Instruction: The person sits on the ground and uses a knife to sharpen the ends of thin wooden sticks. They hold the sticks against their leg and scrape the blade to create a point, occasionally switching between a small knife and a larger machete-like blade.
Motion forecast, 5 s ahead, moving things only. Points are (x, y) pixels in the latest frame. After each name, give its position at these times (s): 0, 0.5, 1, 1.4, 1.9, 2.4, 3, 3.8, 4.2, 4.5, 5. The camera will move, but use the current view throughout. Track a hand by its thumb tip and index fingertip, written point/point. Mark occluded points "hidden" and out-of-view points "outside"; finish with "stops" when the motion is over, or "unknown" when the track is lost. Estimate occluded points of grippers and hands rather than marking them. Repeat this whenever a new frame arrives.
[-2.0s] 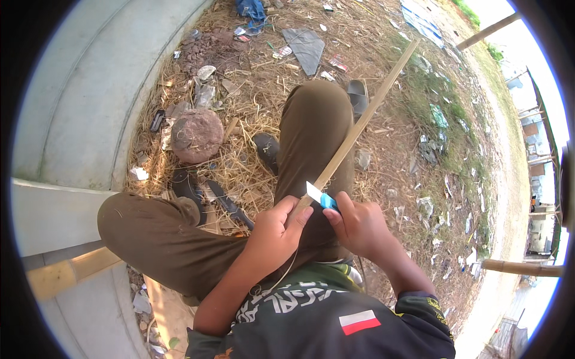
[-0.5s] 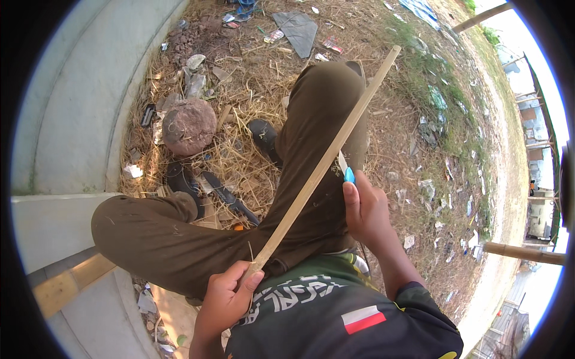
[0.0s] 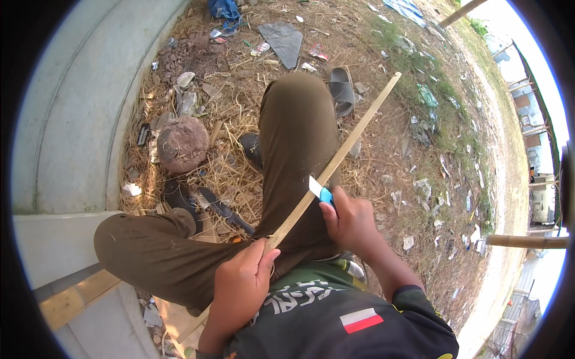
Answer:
thin bamboo stick: (298, 212) (260, 254) (198, 277) (235, 181) (307, 164) (305, 168) (289, 200) (135, 200) (196, 163) (151, 160) (106, 172)
blue utility knife: (327, 197) (332, 190) (349, 176) (355, 186) (315, 192) (312, 194) (323, 192) (386, 160) (410, 157) (419, 155) (198, 154)
left hand: (275, 254)/(266, 250) (207, 326)/(201, 313) outside (197, 269)/(209, 262) (279, 206)/(269, 210) (282, 211)/(271, 214) (252, 264)/(242, 272) outside/(174, 357) (180, 324)/(188, 315) (170, 283)/(185, 281) (94, 146)/(104, 137)
right hand: (321, 203)/(337, 205) (330, 193)/(338, 200) (345, 181)/(341, 195) (348, 190)/(349, 196) (310, 200)/(330, 203) (304, 205)/(326, 205) (316, 194)/(332, 200) (370, 160)/(368, 180) (397, 147)/(395, 134) (399, 142)/(387, 134) (218, 154)/(226, 153)

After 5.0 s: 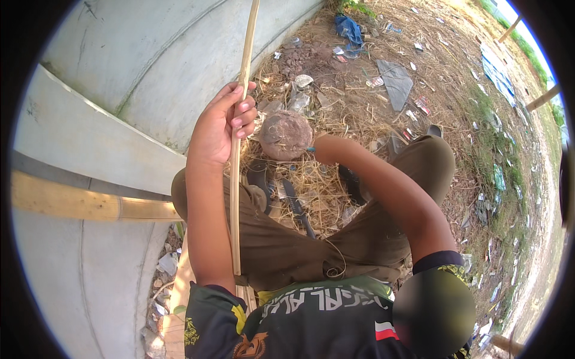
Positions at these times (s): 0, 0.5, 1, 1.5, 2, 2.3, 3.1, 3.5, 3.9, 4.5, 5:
thin bamboo stick: (239, 121) (239, 126) (249, 112) (277, 111) (294, 104) (297, 97) (287, 96) (294, 91) (300, 88) (334, 94) (319, 104)
blue utility knife: (311, 150) (337, 202) stops
large black knife: (297, 208) (300, 210) (306, 184) (325, 78) (345, 64) (293, 90) (276, 96) (269, 120) (297, 74) (381, 58) (392, 74)
left hand: (241, 95)/(252, 93) (241, 114)/(249, 115) (251, 112)/(262, 114) (276, 123)/(286, 129) (285, 126)/(296, 136) (287, 127)/(291, 142) (279, 125)/(285, 141) (282, 128)/(285, 144) (287, 133)/(290, 149) (307, 146)/(316, 138) (274, 137)/(263, 115)
right hand: (322, 158)/(328, 160) (312, 232)/(315, 228) (317, 191)/(322, 193) (333, 96)/(336, 109) (344, 89)/(342, 111) (309, 119)/(326, 123) (299, 126)/(321, 120) (299, 131)/(322, 124) (318, 97)/(338, 100) (347, 74)/(352, 84) (356, 76)/(358, 85)

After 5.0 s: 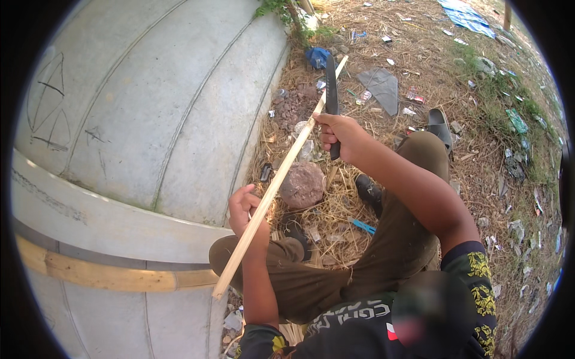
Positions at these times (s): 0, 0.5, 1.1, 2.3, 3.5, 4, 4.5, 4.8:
thin bamboo stick: (289, 160) (272, 205) (262, 232) (260, 278) (291, 263) (295, 256) (305, 247) (308, 238)
large black knife: (332, 103) (298, 159) (267, 174) (285, 220) (278, 206) (260, 235) (258, 250) (257, 255)
left hand: (264, 202)/(247, 189) (176, 283)/(196, 268) (170, 296)/(209, 291) outside/(246, 325) outside/(239, 333) (171, 351)/(219, 327) (175, 356)/(220, 333) outside/(227, 338)
right hand: (315, 118)/(320, 124) (290, 177)/(297, 184) (303, 209)/(314, 220) (311, 236)/(322, 252) (311, 237)/(322, 248) (300, 258)/(312, 261) (298, 255)/(311, 259) (299, 266)/(307, 266)

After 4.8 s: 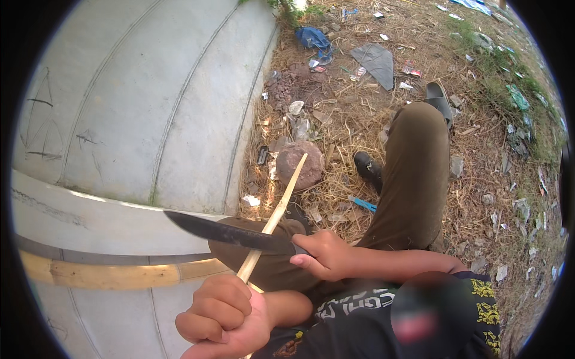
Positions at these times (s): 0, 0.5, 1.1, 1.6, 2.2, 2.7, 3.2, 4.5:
thin bamboo stick: (274, 220) (263, 220) (266, 223) (267, 224) (188, 133) (288, 116) stops
large black knife: (252, 240) (259, 216) (259, 208) (261, 216) (317, 196) (324, 198) (322, 203) hidden
left hand: outside/(217, 332) (156, 345)/(193, 321) (166, 354)/(203, 328) (167, 358)/(202, 331) (146, 194)/(148, 196) (317, 180)/(310, 183) (246, 270)/(234, 272) (336, 292)/(320, 289)
right hand: (296, 250)/(305, 249) (287, 245)/(301, 241) (286, 240)/(298, 240) (294, 236)/(307, 238) (323, 198)/(324, 221) (330, 197)/(330, 219) (320, 206)/(325, 220) (375, 205)/(379, 197)

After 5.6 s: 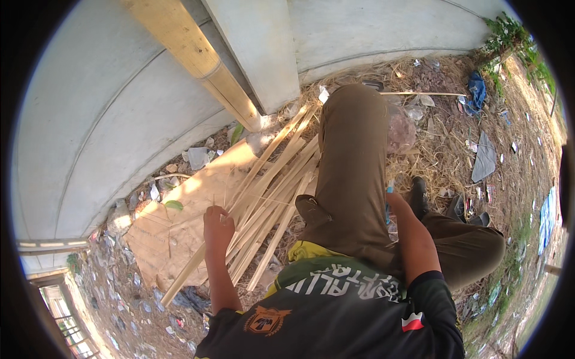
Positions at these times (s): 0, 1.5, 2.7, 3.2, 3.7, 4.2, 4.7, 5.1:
blue utility knife: (390, 196) hidden hidden (423, 163) (535, 105) (538, 126) (541, 145) (544, 150)
wide bamboo strip: (235, 214) (262, 218) (270, 177) (285, 94) (420, 97) (460, 99) (460, 95) (460, 94)
left hand: (231, 221)/(226, 215) (275, 228)/(266, 223) (265, 178)/(270, 182) (273, 86)/(278, 118) (435, 74)/(417, 107) (351, 90)/(335, 77) (451, 115)/(438, 104) (475, 85)/(466, 89)
right hand: (381, 196)/(381, 200) (378, 199)/(381, 207) (376, 195)/(381, 205) (411, 163)/(418, 175) (483, 52)/(472, 67) (514, 84)/(511, 100) (524, 103)/(517, 111) (524, 126)/(521, 130)

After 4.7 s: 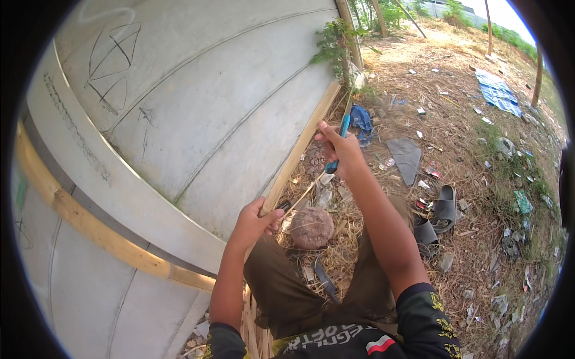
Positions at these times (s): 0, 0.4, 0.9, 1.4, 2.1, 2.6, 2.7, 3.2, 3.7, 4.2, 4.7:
blue utility knife: (339, 142) (371, 120) (437, 127) (541, 200) (311, 202) (295, 215) (306, 208) (352, 163) (387, 151) (316, 219) (328, 202)
wide bamboo strip: (274, 196) (273, 195) (259, 220) (254, 232) (261, 219) (268, 210) (265, 210) (275, 209) (273, 210) (270, 213) (281, 209)
left hand: (283, 211)/(278, 209) (274, 179)/(278, 184) (241, 181)/(246, 184) (226, 189)/(230, 192) (230, 182)/(249, 174) (258, 192)/(267, 183) (257, 193)/(268, 185) (270, 191)/(279, 190) (268, 192)/(278, 193) (268, 188)/(271, 189) (262, 185)/(287, 186)
right hand: (322, 125)/(327, 136) (356, 125)/(359, 130) (432, 134)/(437, 134) (532, 197)/(533, 210) (295, 206)/(301, 210) (276, 221)/(283, 225) (288, 210)/(293, 214) (335, 171)/(340, 173) (372, 146)/(375, 152) (302, 212)/(308, 229) (311, 197)/(315, 204)

